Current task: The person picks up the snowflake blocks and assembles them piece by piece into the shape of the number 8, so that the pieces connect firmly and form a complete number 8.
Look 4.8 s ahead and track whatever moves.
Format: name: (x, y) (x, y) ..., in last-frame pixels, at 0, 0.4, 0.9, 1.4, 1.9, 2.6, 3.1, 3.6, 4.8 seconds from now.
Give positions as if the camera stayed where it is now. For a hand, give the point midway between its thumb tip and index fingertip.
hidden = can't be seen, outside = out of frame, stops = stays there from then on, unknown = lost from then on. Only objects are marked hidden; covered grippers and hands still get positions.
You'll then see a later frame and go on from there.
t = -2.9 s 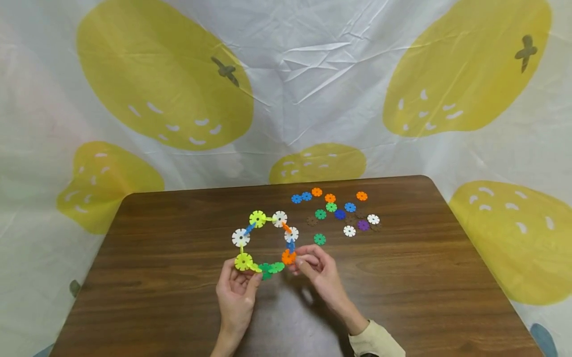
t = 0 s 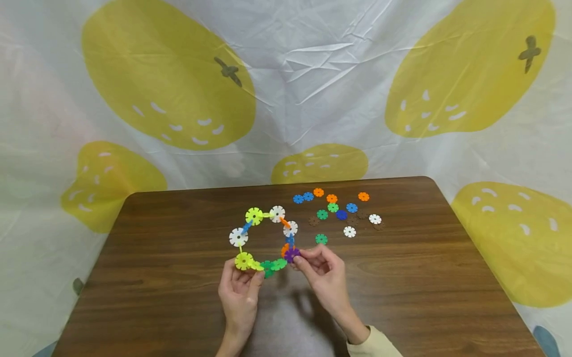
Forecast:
multicolored snowflake block ring: (265, 242) (266, 244) (267, 245) (264, 245) (267, 238) (252, 247) (251, 249) (252, 248) (258, 243)
purple snowflake block: (291, 255) (297, 257) (296, 258) (291, 261) (287, 258) (273, 266) (269, 270) (269, 270) (277, 266)
white snowflake block: (349, 231) (349, 231) (349, 231) (349, 231) (349, 231) (349, 231) (349, 231) (348, 234) (295, 254)
right hand: (301, 255) (304, 254) (303, 260) (298, 261) (295, 258) (315, 242) (339, 221) (350, 230) (301, 251)

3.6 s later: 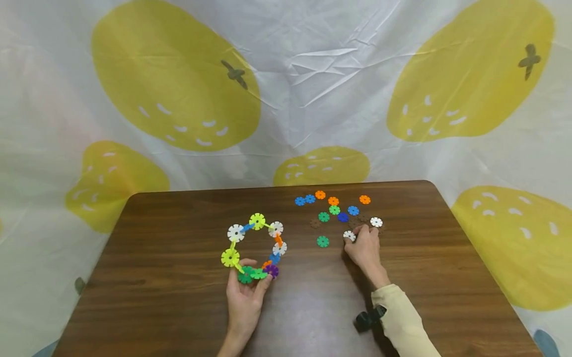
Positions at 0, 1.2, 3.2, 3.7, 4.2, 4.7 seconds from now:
multicolored snowflake block ring: (255, 249) (261, 244) (258, 246) (266, 244) stops
white snowflake block: (349, 236) (298, 255) (283, 265) stops
right hand: (351, 233) (303, 252) (300, 251) (295, 254) (299, 256) (298, 261)

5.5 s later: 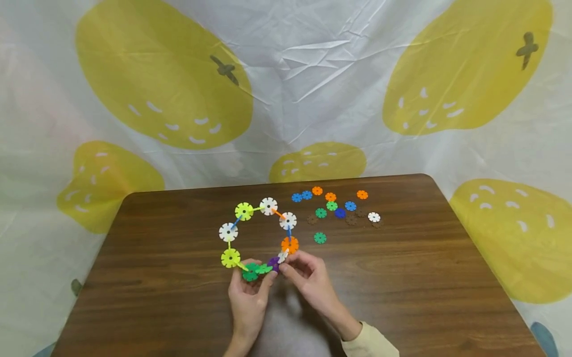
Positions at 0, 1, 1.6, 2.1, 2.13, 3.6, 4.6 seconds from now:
multicolored snowflake block ring: (259, 239) (254, 268) (247, 271) (243, 275) (243, 276) (253, 281) hidden
purple snowflake block: (274, 264) (286, 273) (275, 269) (272, 267) (272, 267) (279, 274) hidden
white snowflake block: (283, 256) (281, 263) (267, 260) (262, 260) (262, 260) (269, 264) hidden
green snowflake block: (320, 238) (320, 238) (320, 238) (319, 246) (319, 246) (277, 260) hidden
left hand: (273, 264) (287, 265) (275, 264) (272, 263) (272, 263) (278, 267) unknown
right hand: (284, 262) (289, 263) (318, 237) (321, 242) (321, 242) (285, 250) unknown

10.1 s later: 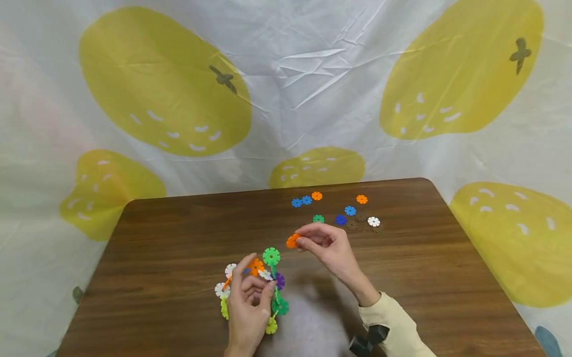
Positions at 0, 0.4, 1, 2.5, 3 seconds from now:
multicolored snowflake block ring: (252, 293) (253, 296) (256, 296) (269, 308) hidden
white snowflake block: (265, 275) (269, 275) (269, 273) (269, 287) hidden
orange snowflake block: (293, 241) (283, 243) (282, 243) (275, 255) hidden
right hand: (300, 235) (292, 237) (290, 236) (281, 246) unknown

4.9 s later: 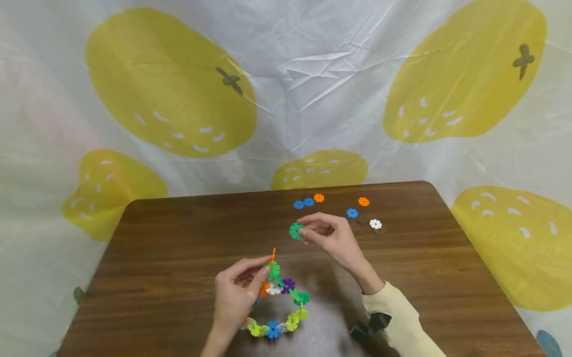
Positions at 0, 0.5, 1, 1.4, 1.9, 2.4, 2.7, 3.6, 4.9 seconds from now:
purple snowflake block: (288, 286) (288, 287) (287, 292) (286, 290) (286, 293) (286, 294) (287, 295) (286, 292) (281, 297)
white snowflake block: (273, 289) (274, 289) (274, 294) (272, 292) (272, 295) (272, 296) (273, 296) (271, 295) (268, 299)
green snowflake block: (279, 281) (280, 283) (279, 287) (277, 286) (277, 288) (277, 290) (278, 290) (277, 289) (273, 293)
light green snowflake block: (273, 270) (276, 272) (276, 276) (275, 275) (274, 278) (275, 280) (275, 280) (273, 280) (271, 284)
orange snowflake block: (273, 256) (274, 259) (275, 264) (274, 263) (273, 265) (275, 266) (276, 267) (275, 267) (272, 270)
green snowflake block: (296, 231) (280, 243) (276, 251) (277, 249) (281, 247) (277, 252) (278, 253) (278, 252) (273, 256)
right hand: (301, 226) (286, 236) (281, 243) (280, 244) (284, 239) (280, 245) (280, 247) stops

